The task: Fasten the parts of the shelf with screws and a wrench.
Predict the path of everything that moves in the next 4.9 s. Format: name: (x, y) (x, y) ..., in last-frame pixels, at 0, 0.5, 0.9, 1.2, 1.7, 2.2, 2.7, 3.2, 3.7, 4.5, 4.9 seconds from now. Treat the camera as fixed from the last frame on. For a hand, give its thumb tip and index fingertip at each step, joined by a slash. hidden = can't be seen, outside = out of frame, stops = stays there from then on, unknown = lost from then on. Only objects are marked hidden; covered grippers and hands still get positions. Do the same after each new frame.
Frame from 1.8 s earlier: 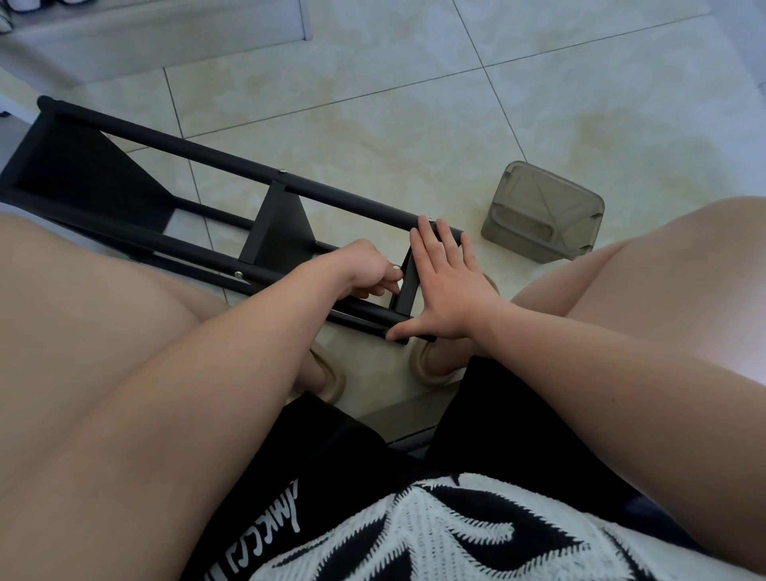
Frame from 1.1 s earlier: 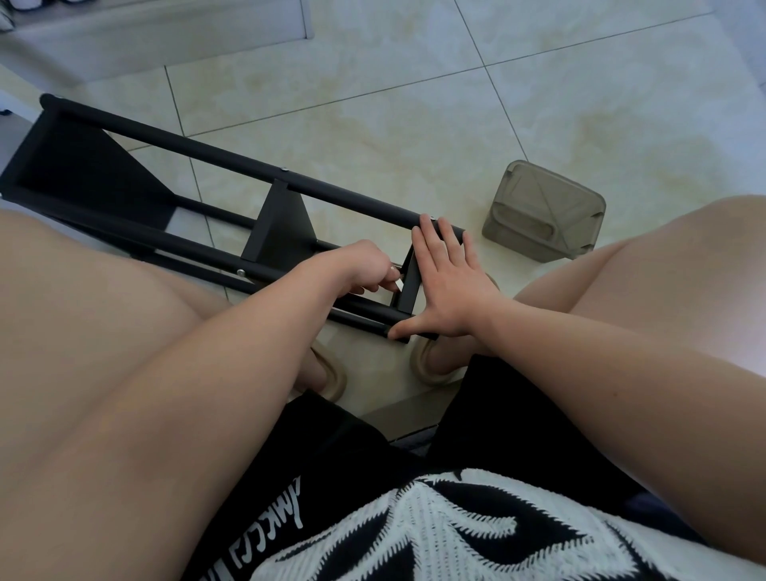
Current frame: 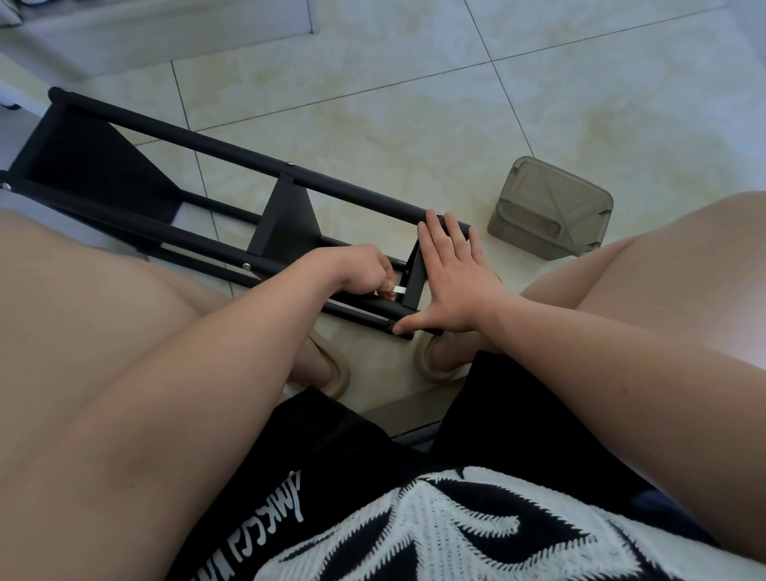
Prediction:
small silver wrench: (399, 289) (396, 289) (402, 277) (402, 277) (404, 266) (404, 268) (404, 271) (404, 275) (402, 280) (398, 287) (396, 292)
left hand: (387, 286)/(390, 295) (388, 286)/(389, 291) (396, 276)/(403, 280) (403, 271)/(403, 272) (402, 267)/(402, 258) (402, 270)/(403, 263) (398, 271)/(404, 278) (401, 264)/(404, 277) (395, 270)/(399, 281) (389, 284)/(393, 295) (388, 290)/(388, 297)

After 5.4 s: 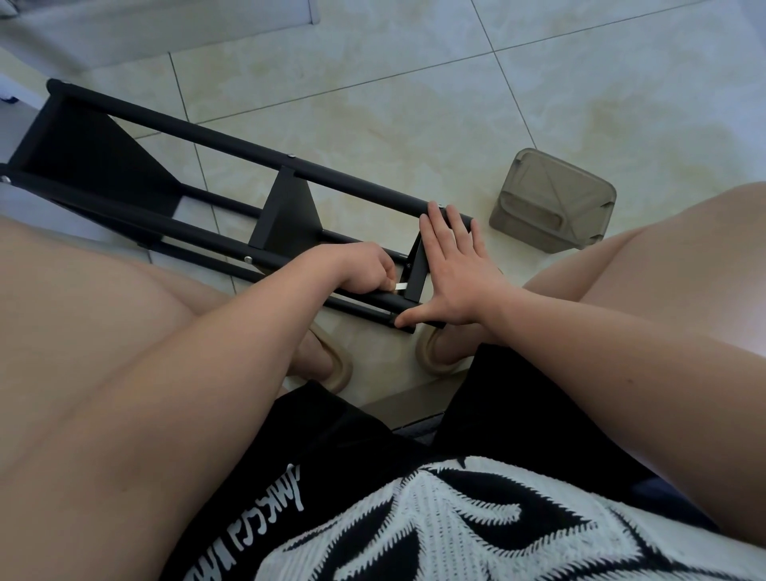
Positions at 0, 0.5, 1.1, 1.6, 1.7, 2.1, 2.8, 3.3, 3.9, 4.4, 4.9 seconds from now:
black three-tier shelf: (253, 205) (237, 202) (253, 146) (245, 104) (248, 112) (267, 131) (286, 126) (293, 123) (315, 125) stops
small silver wrench: (400, 286) (390, 164) (362, 77) (356, 107) (360, 117) (367, 167) (411, 139) (388, 138) (406, 196) (417, 186) (417, 169)
left hand: (390, 283)/(391, 290) (368, 162)/(375, 165) (337, 76)/(338, 80) (332, 107)/(339, 112) (335, 118)/(343, 121) (354, 170)/(358, 172) (393, 127)/(387, 139) (381, 134)/(377, 138) (395, 191)/(400, 190) (413, 181)/(413, 182) (419, 164)/(421, 168)
right hand: (391, 320)/(426, 213) (411, 239)/(425, 199) (411, 105)/(415, 106) (401, 146)/(410, 130) (404, 160)/(413, 145) (421, 194)/(423, 176) (436, 179)/(441, 131) (428, 188)/(428, 134) (420, 196)/(411, 136) stops

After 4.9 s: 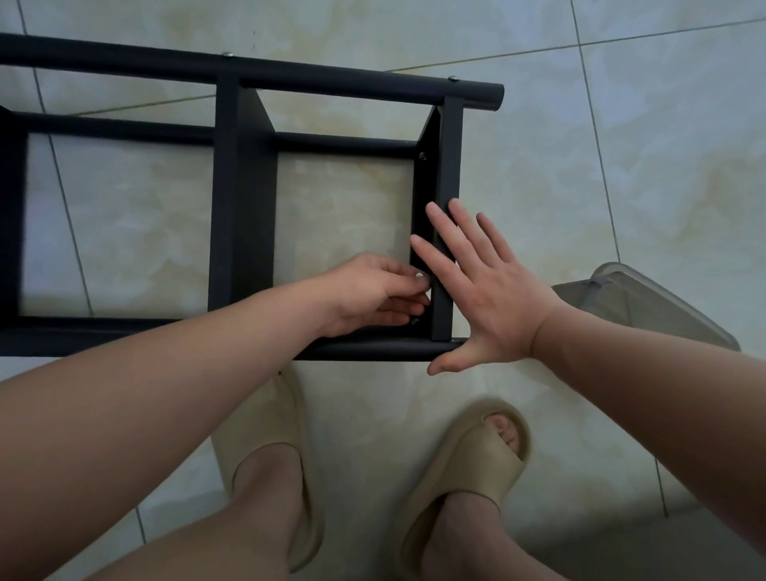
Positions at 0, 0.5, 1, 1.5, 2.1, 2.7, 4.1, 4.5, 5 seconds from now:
small silver wrench: (425, 287) (424, 288) (424, 289) (420, 299) (418, 312) (418, 321) (423, 296) stops
left hand: (429, 281)/(431, 286) (427, 280)/(426, 286) (429, 283)/(426, 289) (417, 289)/(417, 302) (407, 308)/(409, 316) (409, 326)/(408, 332) (429, 288)/(422, 294) stops

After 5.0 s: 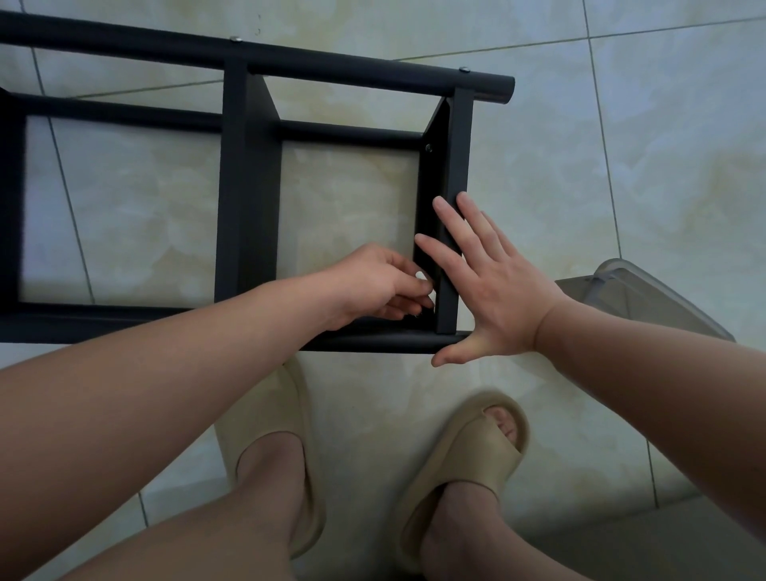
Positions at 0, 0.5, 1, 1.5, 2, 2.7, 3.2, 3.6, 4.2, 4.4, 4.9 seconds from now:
small silver wrench: (429, 290) (427, 289) (425, 306) (425, 315) (416, 310) (428, 278) (427, 269) (427, 274) (427, 278) (427, 287) (426, 295)
left hand: (432, 282)/(429, 285) (429, 284)/(425, 288) (415, 309)/(417, 314) (418, 320)/(417, 324) (407, 311)/(414, 303) (435, 280)/(432, 285) (436, 269)/(433, 271) (437, 274)/(429, 277) (435, 275)/(431, 278) (432, 281)/(428, 286) (424, 286)/(424, 293)

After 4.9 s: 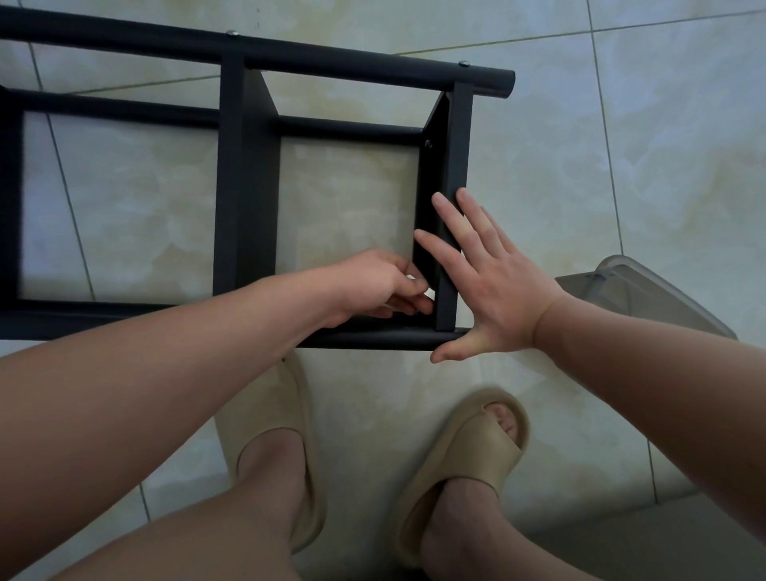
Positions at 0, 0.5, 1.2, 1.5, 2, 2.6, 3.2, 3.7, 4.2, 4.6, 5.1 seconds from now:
black three-tier shelf: (237, 190) (237, 190) (236, 191) (234, 191) (183, 200) (210, 211) outside outside outside outside outside
small silver wrench: (426, 291) (425, 299) (426, 312) (405, 305) (390, 57) (353, 23) outside (233, 390) (230, 539) (229, 554) (258, 569)
left hand: (424, 283)/(424, 290) (418, 296)/(421, 302) (420, 318)/(412, 322) (393, 309)/(390, 315) (365, 53)/(362, 72) (316, 39)/(323, 33) outside/(205, 7) (170, 428)/(191, 398) (188, 549)/(193, 543) (193, 561)/(194, 561) (218, 578)/(228, 580)
right hand: (421, 347)/(423, 226) (420, 348)/(422, 226) (421, 349)/(424, 229) (422, 354)/(420, 233) (442, 198)/(457, 98) (434, 93)/(450, 80) (428, 157)/(518, 95) (377, 538)/(447, 413) outside/(394, 533) outside outside/(431, 533)

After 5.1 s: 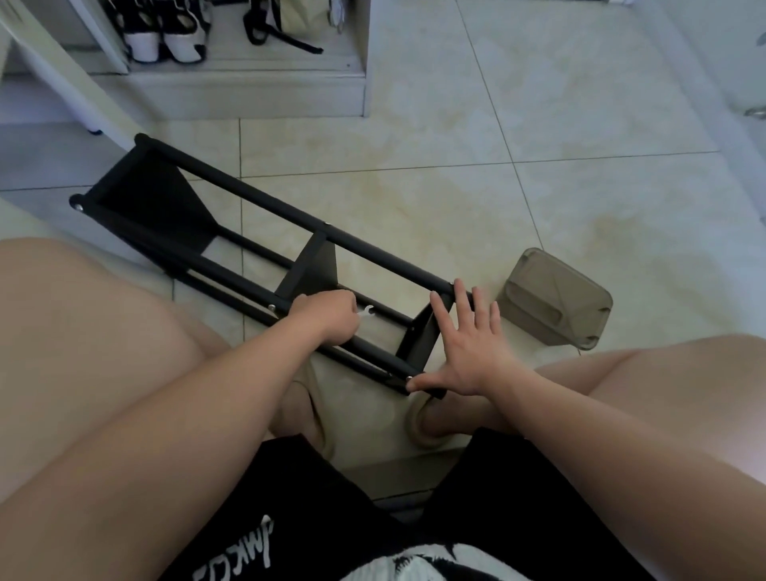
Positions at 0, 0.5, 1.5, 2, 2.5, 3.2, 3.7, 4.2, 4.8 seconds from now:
small silver wrench: (365, 311) (403, 348) (416, 330) (412, 335) (413, 335) (416, 331) (412, 338) (407, 346) (403, 355)
left hand: (350, 311)/(351, 320) (397, 343)/(400, 344) (417, 327)/(418, 328) (414, 328)/(415, 331) (416, 328)/(415, 331) (417, 324)/(419, 330) (413, 327)/(414, 339) (400, 339)/(403, 347) (394, 352)/(397, 356)

